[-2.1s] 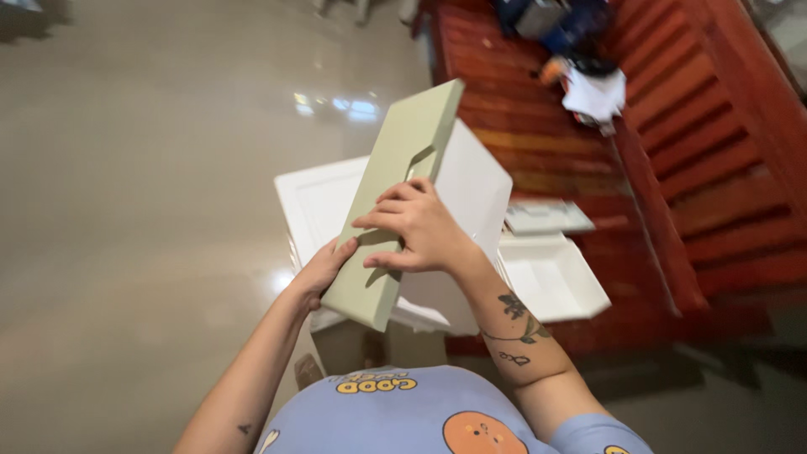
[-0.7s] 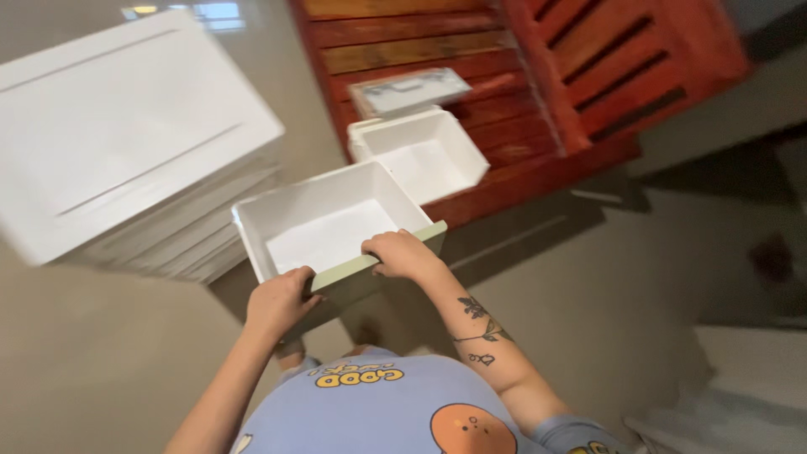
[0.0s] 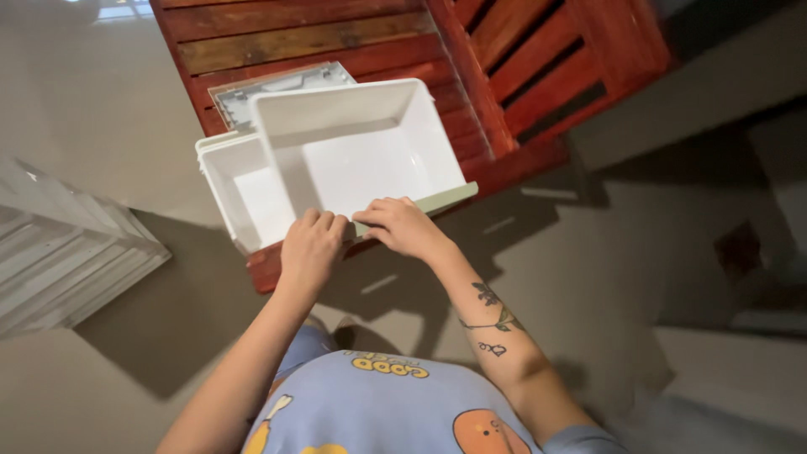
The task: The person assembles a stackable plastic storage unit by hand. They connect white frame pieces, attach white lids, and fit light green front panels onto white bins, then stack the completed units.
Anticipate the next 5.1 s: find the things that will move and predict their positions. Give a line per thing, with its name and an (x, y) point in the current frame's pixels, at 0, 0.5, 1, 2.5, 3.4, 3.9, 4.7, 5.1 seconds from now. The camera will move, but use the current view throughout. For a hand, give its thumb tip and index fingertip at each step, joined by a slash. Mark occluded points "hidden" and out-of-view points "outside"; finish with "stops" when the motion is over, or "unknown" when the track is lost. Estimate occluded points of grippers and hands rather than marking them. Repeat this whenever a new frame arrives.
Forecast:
white bin with light green front panel: (359, 158) (472, 74) (464, 102) outside stops
light gray front panel: (285, 91) (285, 91) (285, 91) (267, 215) (231, 345) (183, 412) outside outside
white plastic bin: (248, 192) (248, 192) (248, 192) (248, 192) (255, 335) outside outside outside
left hand: (341, 239)/(340, 228) (395, 191)/(381, 159) (397, 191)/(371, 183) (307, 232)/(308, 224) (245, 394)/(265, 362) outside outside outside
right hand: (367, 236)/(357, 220) (443, 171)/(438, 159) (446, 184)/(440, 176) (375, 210)/(366, 200) (356, 255)/(347, 265) (296, 297)/(287, 310) (237, 384)/(225, 408) (191, 388)/(171, 418)

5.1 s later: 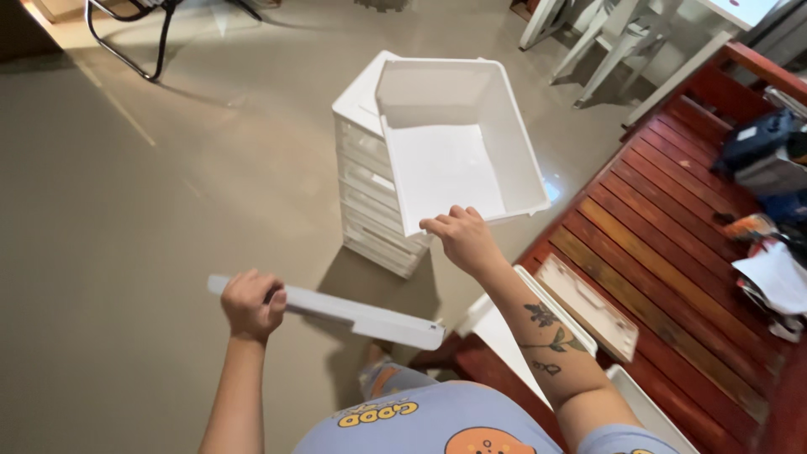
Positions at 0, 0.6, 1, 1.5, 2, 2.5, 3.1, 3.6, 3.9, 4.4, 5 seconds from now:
light gray front panel: (328, 310) (340, 263) (340, 222) (360, 212) (330, 184) (339, 173) (343, 171) (345, 180) (346, 189) stops
white plastic bin: (456, 145) (465, 183) (470, 230) (470, 230) (449, 225) (427, 211) (430, 203) (433, 205) (428, 215) (420, 218) (422, 219)
left hand: (285, 288)/(277, 291) (320, 217)/(308, 221) (341, 163)/(337, 154) (335, 229)/(368, 240) (318, 176)/(343, 194) (334, 187)/(349, 203) (334, 188)/(343, 201) (341, 199)/(350, 190) (342, 208)/(353, 189) (343, 202)/(353, 194) (342, 206)/(351, 201)
right hand: (443, 229)/(424, 226) (390, 242)/(384, 224) (349, 269)/(363, 250) (346, 267)/(345, 235) (394, 303)/(378, 291) (352, 288)/(336, 272) (358, 285)/(335, 269) (353, 286)/(330, 272) (348, 298)/(344, 279) (432, 144)/(443, 113) (437, 143)/(439, 115)

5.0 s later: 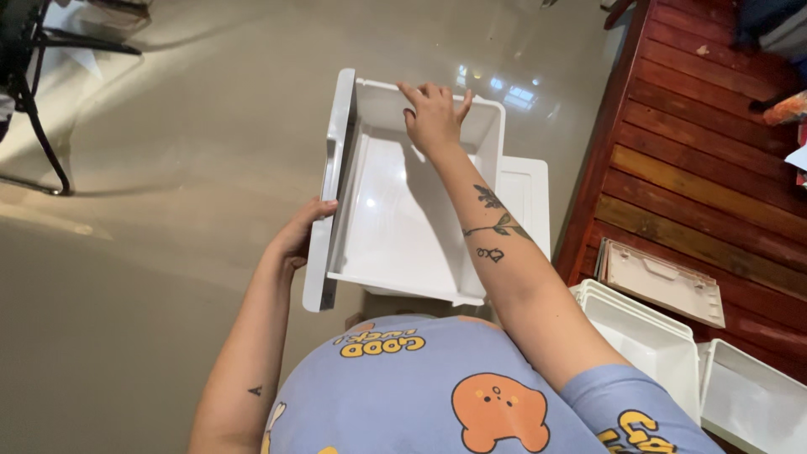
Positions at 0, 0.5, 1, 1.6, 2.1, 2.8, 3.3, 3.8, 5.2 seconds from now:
light gray front panel: (330, 190) (328, 185) (326, 188) (305, 187) (294, 178) (331, 183) (276, 155) (261, 137) (331, 183)
white plastic bin: (416, 193) (417, 192) (414, 193) (416, 197) (412, 204) (410, 205) (420, 208) (423, 200) (429, 209)
left hand: (333, 204)/(343, 198) (330, 208)/(333, 193) (326, 208)/(334, 197) (289, 200)/(307, 206) (279, 197)/(299, 210) (331, 195)/(338, 191) (254, 189)/(286, 181) (258, 204)/(282, 167) (321, 197)/(333, 174)
right hand: (407, 114)/(399, 86) (409, 114)/(396, 84) (403, 113)/(393, 87) (419, 108)/(398, 89) (408, 114)/(395, 98) (405, 107)/(393, 100) (405, 125)/(399, 100) (322, 157)/(317, 116) (402, 116)/(388, 99)

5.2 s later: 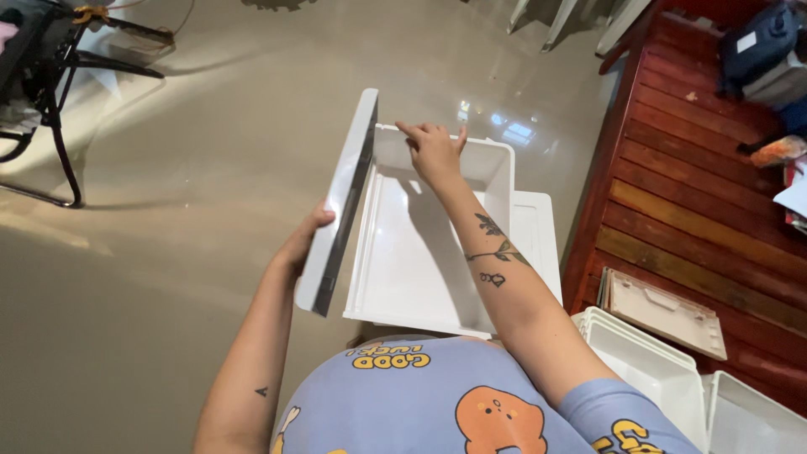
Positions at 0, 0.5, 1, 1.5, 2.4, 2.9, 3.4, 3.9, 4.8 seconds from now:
light gray front panel: (340, 202) (349, 212) (339, 212) (351, 211) (348, 217) (339, 220) (318, 224) (334, 227) (348, 218)
left hand: (331, 213)/(343, 194) (344, 236)/(341, 196) (330, 231)/(341, 225) (351, 235)/(353, 200) (351, 240)/(352, 206) (338, 236)/(341, 223) (308, 243)/(319, 247) (330, 250)/(330, 221) (345, 247)/(346, 210)
right hand: (411, 142)/(398, 126) (415, 135)/(398, 123) (411, 134)/(397, 126) (411, 133)/(397, 122) (399, 128)/(371, 111) (380, 136)/(373, 107) (375, 137)/(377, 109) (379, 136)/(373, 109) (395, 149)/(396, 108)

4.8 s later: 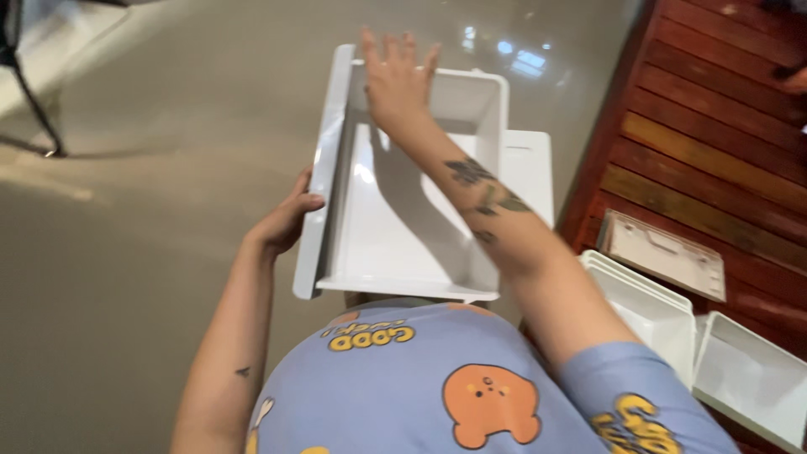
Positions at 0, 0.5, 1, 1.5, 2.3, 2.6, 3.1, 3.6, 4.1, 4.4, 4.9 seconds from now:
light gray front panel: (324, 172) (321, 163) (324, 158) (337, 169) (305, 104) (359, 124) (377, 114) (362, 103) (378, 83) (431, 107) (466, 126)
white plastic bin: (416, 183) (412, 172) (411, 168) (414, 179) (406, 90) (435, 139) (449, 129) (436, 122) (454, 106) (507, 130) (549, 146)
left hand: (321, 205)/(323, 163) (316, 195)/(321, 157) (320, 191)/(325, 149) (330, 180)/(334, 159) (290, 126)/(315, 112) (319, 140)/(351, 138) (348, 159)/(358, 146) (301, 137)/(350, 130) (389, 179)/(354, 140) (440, 207)/(403, 164) (468, 224)/(443, 196)
right hand: (371, 87)/(367, 35) (349, 286)/(350, 282) (332, 279)/(326, 260) (408, 91)/(406, 56) (406, 140)/(381, 131) (394, 229)/(407, 230) (394, 228)/(383, 150) (384, 219)/(363, 133) (388, 204)/(376, 124) (430, 193)/(396, 166) (460, 196)/(448, 184)

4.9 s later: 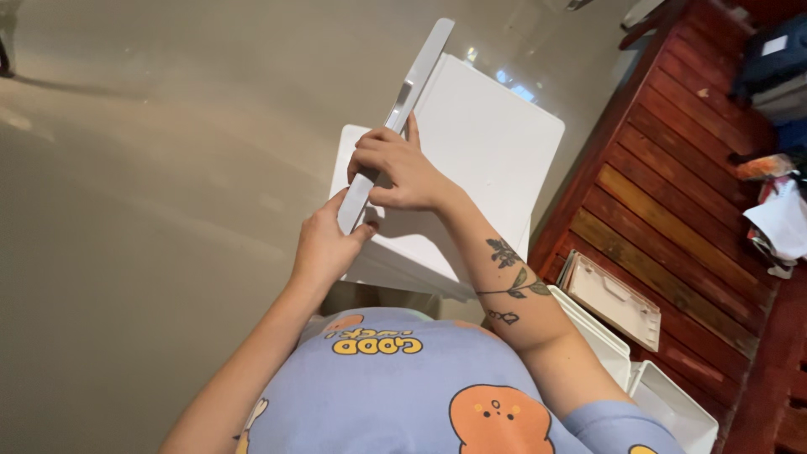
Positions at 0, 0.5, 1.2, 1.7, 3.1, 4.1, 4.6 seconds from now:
light gray front panel: (395, 126) (406, 131) (362, 187) (353, 226) (350, 231) (359, 213) (407, 130)
white plastic bin: (470, 170) (480, 176) (430, 214) (426, 242) (430, 247) (432, 238) (423, 204)
left hand: (373, 227)/(358, 192) (379, 227)/(356, 190) (372, 227)/(336, 174) (406, 151)/(382, 120) (402, 153)/(385, 130) (406, 180)/(385, 141) (396, 169)/(388, 112)
right hand: (371, 196)/(364, 180) (358, 178)/(371, 180) (427, 99)/(430, 69) (402, 124)/(383, 104) (411, 130)/(388, 101) (397, 103)/(403, 105) (433, 40)/(428, 69)

